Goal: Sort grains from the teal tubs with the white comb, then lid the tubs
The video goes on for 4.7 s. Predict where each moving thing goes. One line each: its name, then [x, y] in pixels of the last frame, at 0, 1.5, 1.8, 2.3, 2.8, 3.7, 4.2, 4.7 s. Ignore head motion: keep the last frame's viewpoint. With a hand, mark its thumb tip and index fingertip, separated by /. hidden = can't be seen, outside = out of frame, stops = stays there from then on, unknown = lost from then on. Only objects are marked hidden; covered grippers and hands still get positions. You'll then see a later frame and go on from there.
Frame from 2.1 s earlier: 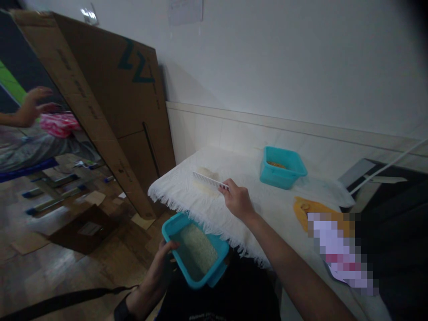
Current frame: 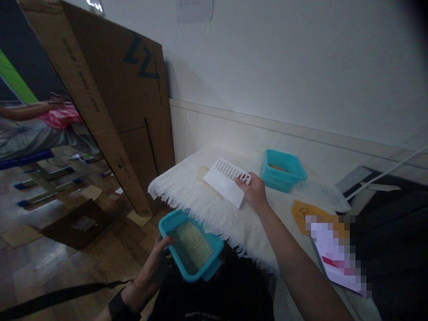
teal tub of white rice: [191, 245] [190, 240] [189, 239] [188, 237] [188, 238] [187, 236] stops
white plastic comb: [227, 182] [244, 201] [234, 202] [229, 205] [222, 216] [226, 193] [216, 203] [240, 193]
left hand: [178, 237]/[173, 235] [178, 233]/[174, 229] [179, 231]/[172, 229] [176, 229]/[169, 229] stops
right hand: [234, 178]/[240, 181] [252, 197]/[261, 195] [240, 199]/[248, 197] [236, 199]/[244, 197] [230, 207]/[238, 206] [232, 187]/[241, 185] [221, 196]/[230, 193] [247, 189]/[254, 187]

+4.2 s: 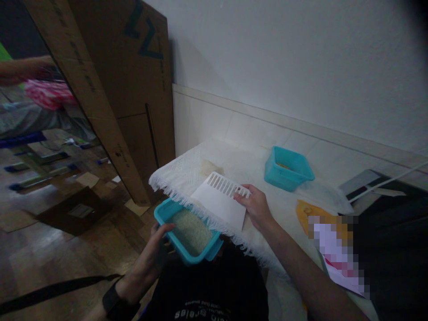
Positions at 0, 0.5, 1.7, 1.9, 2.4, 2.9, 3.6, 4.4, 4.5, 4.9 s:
white plastic comb: [221, 200] [245, 189] [218, 187] [218, 183] [211, 191] [245, 184] [235, 191] [228, 185] [226, 183] [220, 182]
right hand: [228, 193]/[236, 190] [253, 186]/[260, 184] [227, 182]/[234, 179] [227, 179]/[234, 176] [220, 185]/[228, 181] [251, 181]/[259, 180] [242, 188]/[248, 185] [236, 181]/[243, 179] [233, 179]/[242, 177] [227, 180]/[235, 176]

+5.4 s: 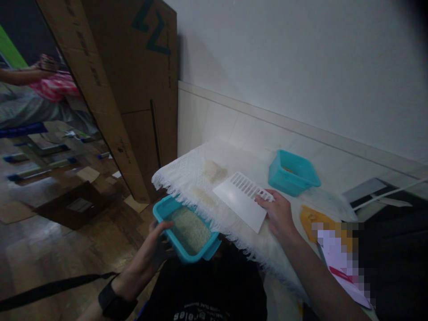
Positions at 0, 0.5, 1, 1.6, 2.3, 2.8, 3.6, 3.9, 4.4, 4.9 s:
white plastic comb: [243, 200] [239, 206] [229, 213] [226, 209] [226, 196] [218, 201] [236, 173] [234, 187] [229, 184] [252, 188]
right hand: [252, 195]/[259, 192] [248, 201]/[256, 198] [238, 205]/[246, 202] [236, 202]/[244, 199] [234, 192]/[243, 191] [229, 194]/[235, 191] [245, 179]/[243, 180] [244, 196]/[239, 197] [240, 191]/[235, 192] [260, 189]/[266, 182]

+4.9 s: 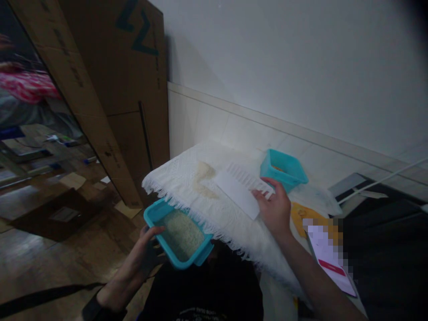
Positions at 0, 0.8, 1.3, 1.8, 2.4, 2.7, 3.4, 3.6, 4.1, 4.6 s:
teal tub of white rice: [179, 234] [181, 235] [181, 234] [180, 233] [178, 232] [177, 230] [172, 228] stops
white plastic comb: [243, 188] [244, 200] [228, 216] [232, 198] [230, 190] [220, 205] [214, 204] [222, 187] [208, 188] [203, 186]
left hand: [166, 226]/[160, 225] [171, 227]/[163, 224] [170, 227]/[161, 223] [170, 226]/[162, 223] [167, 225]/[159, 222] [164, 224]/[157, 223] [160, 221]/[154, 219] stops
right hand: [251, 188]/[257, 181] [253, 197]/[260, 190] [237, 211]/[241, 203] [238, 192]/[244, 188] [238, 186]/[245, 182] [227, 199]/[233, 193] [223, 197]/[230, 190] [230, 184]/[237, 178] [214, 184]/[221, 176] [209, 181]/[216, 174]

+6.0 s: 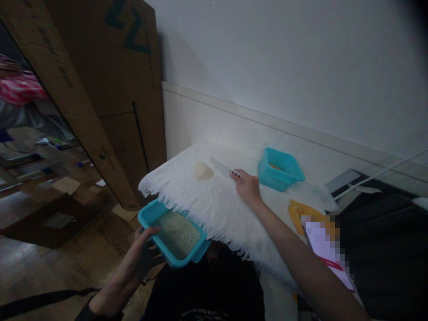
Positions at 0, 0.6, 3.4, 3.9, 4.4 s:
white plastic comb: [225, 169] [212, 178] [204, 172] [197, 163] [235, 182]
left hand: [163, 226]/[156, 225] [163, 226]/[155, 226] [163, 227]/[154, 224] [162, 225]/[153, 224] [168, 233]/[155, 227]
right hand: [230, 173]/[229, 174] [217, 180]/[218, 181] [210, 172]/[213, 173] [201, 163]/[201, 166] [240, 185]/[234, 182]

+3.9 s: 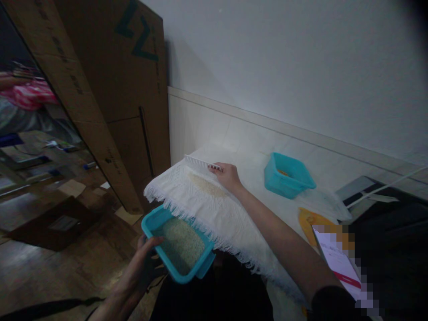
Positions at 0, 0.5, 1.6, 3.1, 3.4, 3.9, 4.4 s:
teal tub of white rice: [179, 243] [183, 248] [191, 250] hidden [190, 249] [187, 246] [185, 245]
white plastic comb: [203, 169] [242, 189] [226, 208] [244, 208] [233, 226] [238, 207] [240, 198]
left hand: [168, 234]/[158, 232] [174, 242]/[160, 234] [180, 243]/[168, 238] unknown
right hand: [207, 168]/[207, 171] [248, 192]/[241, 189] [244, 217]/[232, 208] [252, 205]/[257, 196] [246, 219]/[248, 207] [245, 203]/[249, 196] [248, 196]/[254, 189]

